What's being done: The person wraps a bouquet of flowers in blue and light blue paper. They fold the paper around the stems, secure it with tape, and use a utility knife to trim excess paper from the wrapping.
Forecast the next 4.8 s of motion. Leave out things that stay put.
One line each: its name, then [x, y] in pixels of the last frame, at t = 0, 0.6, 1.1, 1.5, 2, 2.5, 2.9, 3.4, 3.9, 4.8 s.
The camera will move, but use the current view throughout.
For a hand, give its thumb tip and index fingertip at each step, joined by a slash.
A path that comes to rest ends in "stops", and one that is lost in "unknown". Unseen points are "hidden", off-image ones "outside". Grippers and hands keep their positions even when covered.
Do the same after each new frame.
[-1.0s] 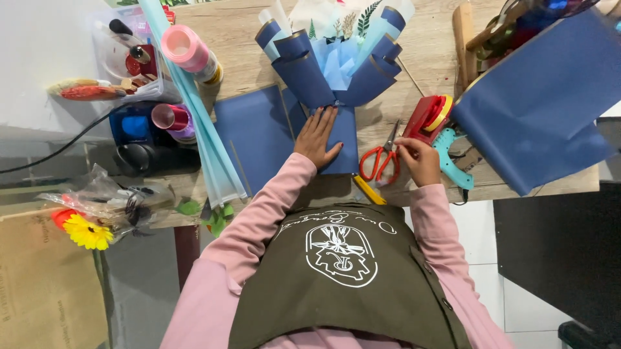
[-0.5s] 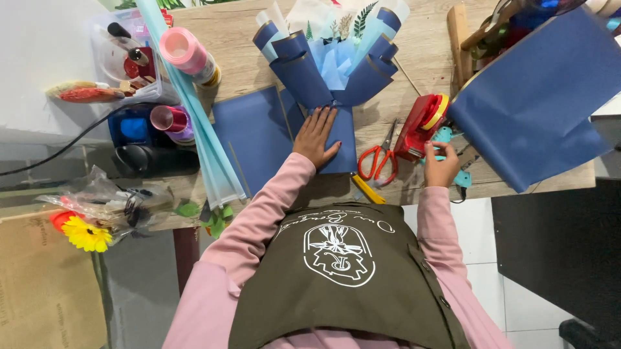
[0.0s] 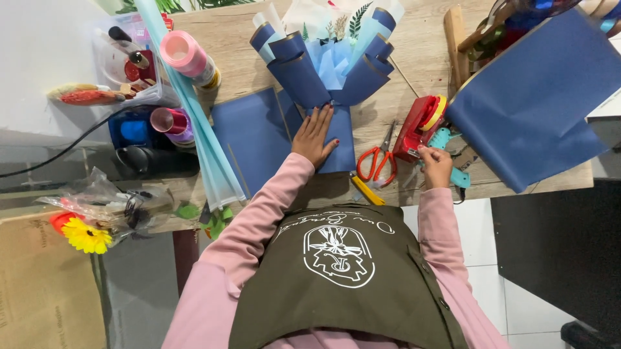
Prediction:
piece of clear tape: [414, 153] [416, 166] [372, 158] [370, 143] [369, 139] [371, 130] [346, 123] [335, 116] [343, 115] [334, 109]
right hand: [419, 146]/[422, 148] [413, 167]/[414, 167] [375, 166]/[370, 159] [367, 150]/[366, 118] [367, 146]/[369, 111] [370, 133]/[375, 113] [348, 114]/[365, 107] [336, 110]/[356, 104] [352, 113]/[372, 109] [334, 106]/[355, 97]

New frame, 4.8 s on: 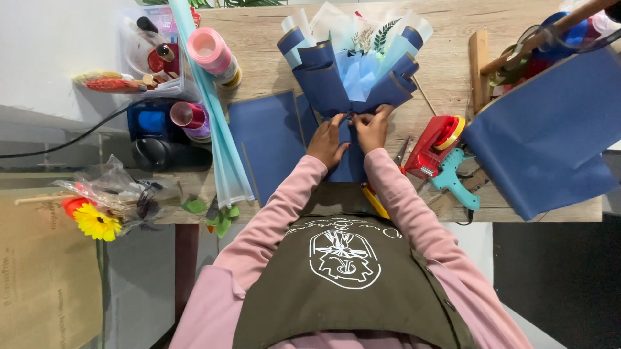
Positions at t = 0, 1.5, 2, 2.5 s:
left hand: [349, 144]/[342, 113] [350, 144]/[343, 114] [350, 140]/[353, 117] [339, 140]/[324, 127]
right hand: [352, 115]/[373, 108] [349, 120]/[366, 116] [373, 134]/[386, 127] [352, 145]/[367, 132]

